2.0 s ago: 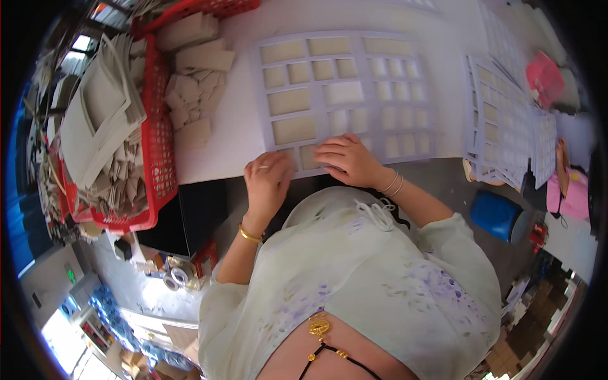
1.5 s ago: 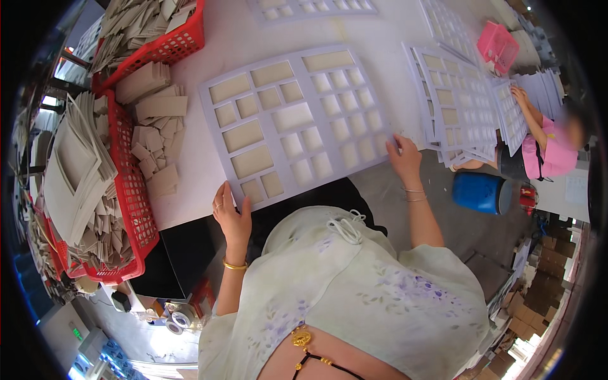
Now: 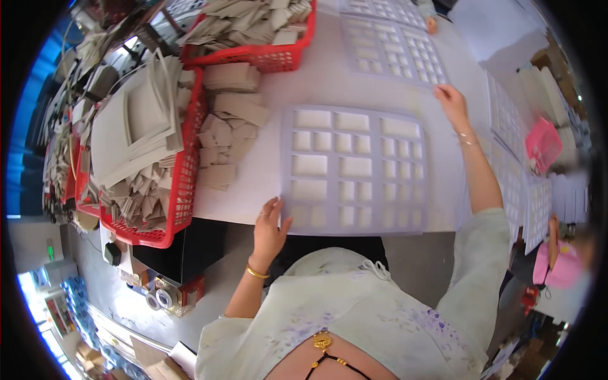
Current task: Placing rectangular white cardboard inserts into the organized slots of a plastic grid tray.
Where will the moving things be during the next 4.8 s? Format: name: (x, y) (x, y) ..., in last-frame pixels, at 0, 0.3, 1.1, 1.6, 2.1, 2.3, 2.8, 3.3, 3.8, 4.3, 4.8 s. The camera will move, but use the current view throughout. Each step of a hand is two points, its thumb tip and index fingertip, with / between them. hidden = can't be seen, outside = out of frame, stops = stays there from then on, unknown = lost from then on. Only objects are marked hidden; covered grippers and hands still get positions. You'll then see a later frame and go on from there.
long rectangular cardboard insert: hidden (282, 39) (360, 83) (358, 114) (379, 127) (380, 128) (349, 125) stops
long rectangular cardboard insert: hidden hidden hidden hidden hidden hidden (293, 69) (303, 123) stops
left hand: (288, 219)/(281, 200) (290, 225)/(281, 204) (280, 209)/(278, 199) (248, 83)/(248, 79) (273, 30)/(267, 20) (261, 23)/(256, 22) (271, 75)/(269, 65) (288, 119)/(287, 113) (290, 126)/(292, 117) (274, 132)/(278, 123) (277, 137)/(281, 130)
right hand: (435, 90)/(434, 87) (285, 43)/(289, 26) (372, 78)/(373, 71) (372, 111)/(371, 100) (390, 123)/(388, 112) (392, 125)/(391, 116) (360, 123)/(362, 116) (359, 127)/(359, 116) (363, 128)/(360, 119) (370, 131)/(365, 123) (360, 132)/(353, 124)

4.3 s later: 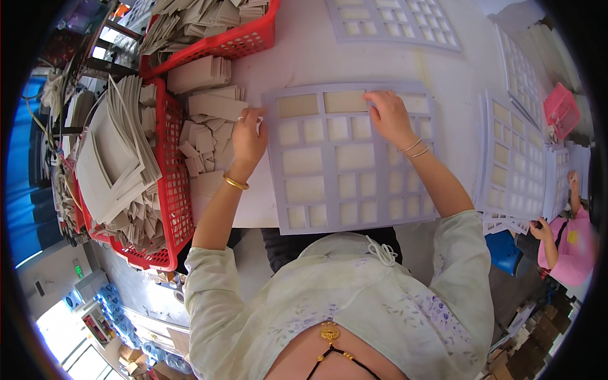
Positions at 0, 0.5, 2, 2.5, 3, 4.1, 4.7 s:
long rectangular cardboard insert: (346, 102) (343, 102) (329, 102) (345, 102) stops
long rectangular cardboard insert: (219, 106) (219, 106) (219, 106) (219, 106) (219, 106) (404, 100) (399, 100)
left hand: (261, 123)/(265, 112) (266, 127)/(270, 119) (275, 124)/(280, 111) (290, 122)/(295, 113) (276, 139)/(280, 129) (278, 191)/(277, 178) (278, 191)/(276, 178)
right hand: (373, 107)/(366, 98) (361, 109)/(351, 101) (335, 104)/(326, 91) (318, 117)/(314, 114) (251, 109)/(244, 84) (430, 108)/(420, 91) (414, 111)/(407, 98)

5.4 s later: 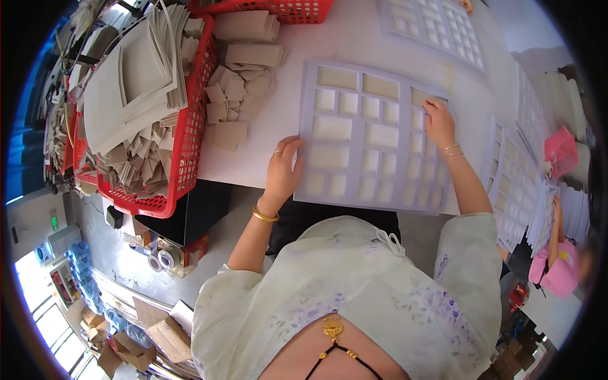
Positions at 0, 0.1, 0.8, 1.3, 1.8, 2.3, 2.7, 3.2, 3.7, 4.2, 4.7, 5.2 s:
small square cardboard insert: hidden hidden hidden hidden (151, 163) (153, 164) (222, 108) (320, 99) stops
small square cardboard insert: hidden hidden hidden hidden (151, 159) (156, 163) (247, 103) (348, 102) stops
left hand: (299, 158)/(302, 143) (293, 159)/(295, 145) (185, 163)/(184, 157) (177, 176)/(169, 159) (154, 163)/(153, 159) (146, 165)/(148, 163) (207, 118)/(212, 116) (312, 90)/(310, 87) (316, 93)/(315, 89) (317, 92)/(317, 88) (318, 92)/(318, 89) (310, 100)/(316, 95)
right hand: (429, 113)/(424, 103) (428, 112)/(423, 102) (236, 104)/(229, 103) (170, 149)/(169, 148) (160, 154)/(158, 146) (160, 152)/(159, 144) (268, 94)/(271, 88) (358, 95)/(357, 93) (353, 101)/(353, 97) stops

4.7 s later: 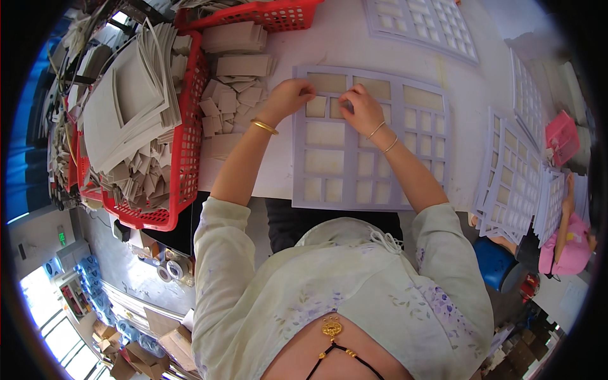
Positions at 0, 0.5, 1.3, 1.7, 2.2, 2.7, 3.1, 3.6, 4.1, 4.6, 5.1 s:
small square cardboard insert: hidden hidden hidden hidden hidden (148, 148) (343, 138) (359, 110) stops
small square cardboard insert: hidden hidden hidden hidden hidden (149, 145) (353, 133) (406, 102) (385, 103) (379, 111) (378, 113)
left hand: (311, 97)/(310, 94) (303, 106)/(309, 101) (201, 161)/(200, 151) (160, 187)/(151, 181) (145, 193)/(141, 192) (153, 163)/(147, 163) (334, 135)/(331, 129) (351, 99)/(352, 95) (354, 102)/(357, 100) (350, 111)/(356, 111) (337, 132)/(343, 131)
right hand: (343, 108)/(343, 103) (347, 109)/(346, 104) (351, 117)/(342, 110) (352, 118)/(343, 108) (351, 119)/(342, 108) (343, 115)/(335, 105) (350, 139)/(356, 130) (412, 103)/(413, 96) (393, 99)/(391, 95) (385, 105)/(383, 101) (383, 114)/(383, 110)

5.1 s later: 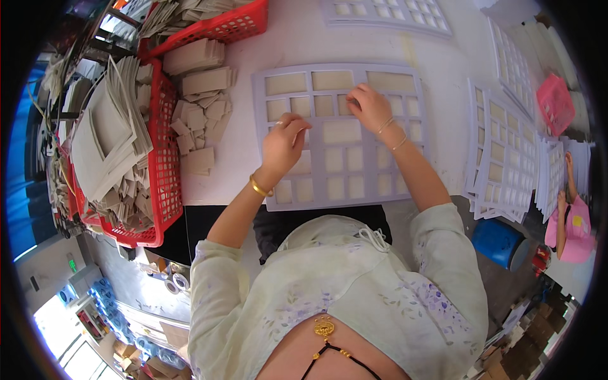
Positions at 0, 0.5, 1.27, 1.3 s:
left hand: (302, 132)/(308, 129) (210, 173)/(206, 167) (211, 171)/(203, 162) (211, 171)/(202, 161)
right hand: (352, 105)/(352, 100) (357, 116)/(352, 113) (233, 146)/(221, 136) (233, 145)/(221, 136)

